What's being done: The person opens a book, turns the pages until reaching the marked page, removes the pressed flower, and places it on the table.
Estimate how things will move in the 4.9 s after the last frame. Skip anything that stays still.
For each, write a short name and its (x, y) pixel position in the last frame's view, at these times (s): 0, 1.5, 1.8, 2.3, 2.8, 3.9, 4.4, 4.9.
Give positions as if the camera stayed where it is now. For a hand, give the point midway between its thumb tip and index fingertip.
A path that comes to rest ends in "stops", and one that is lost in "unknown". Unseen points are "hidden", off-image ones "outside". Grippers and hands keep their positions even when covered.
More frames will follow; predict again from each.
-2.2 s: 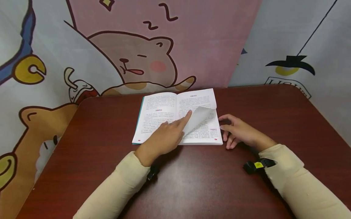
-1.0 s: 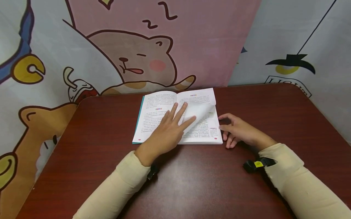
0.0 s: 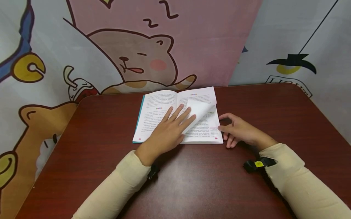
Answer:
left hand: (193, 126) (190, 128) (190, 127) (189, 126) (186, 125) (181, 125) (184, 127) (190, 131)

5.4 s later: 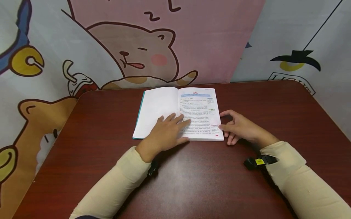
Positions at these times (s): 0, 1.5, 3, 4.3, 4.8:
left hand: (194, 130) (193, 130) (196, 122) (193, 121) (191, 118)

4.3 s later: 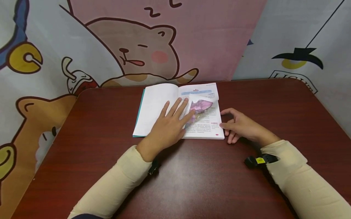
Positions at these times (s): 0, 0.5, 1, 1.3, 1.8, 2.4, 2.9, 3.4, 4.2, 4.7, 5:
left hand: (193, 120) (192, 116) (194, 115) (192, 117) (192, 117) (190, 119) (188, 122) (188, 123) (194, 128) stops

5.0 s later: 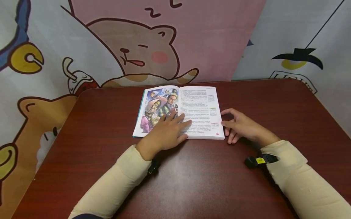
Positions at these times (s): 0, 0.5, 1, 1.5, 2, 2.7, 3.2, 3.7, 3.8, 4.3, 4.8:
left hand: (194, 128) (193, 128) (192, 128) (193, 128) (193, 129) (191, 128) (192, 125) (194, 119) (195, 118) stops

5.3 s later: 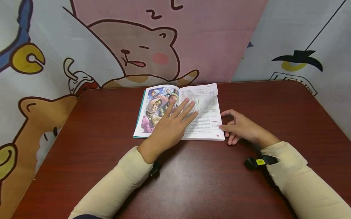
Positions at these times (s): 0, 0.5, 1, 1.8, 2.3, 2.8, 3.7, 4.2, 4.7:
left hand: (194, 118) (193, 120) (193, 121) (192, 121) (191, 122) (190, 123) (188, 124) (191, 127) (194, 129)

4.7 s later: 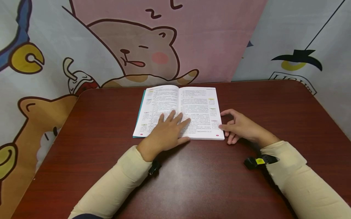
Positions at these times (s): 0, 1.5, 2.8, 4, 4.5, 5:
left hand: (194, 129) (196, 130) (197, 126) (194, 121) stops

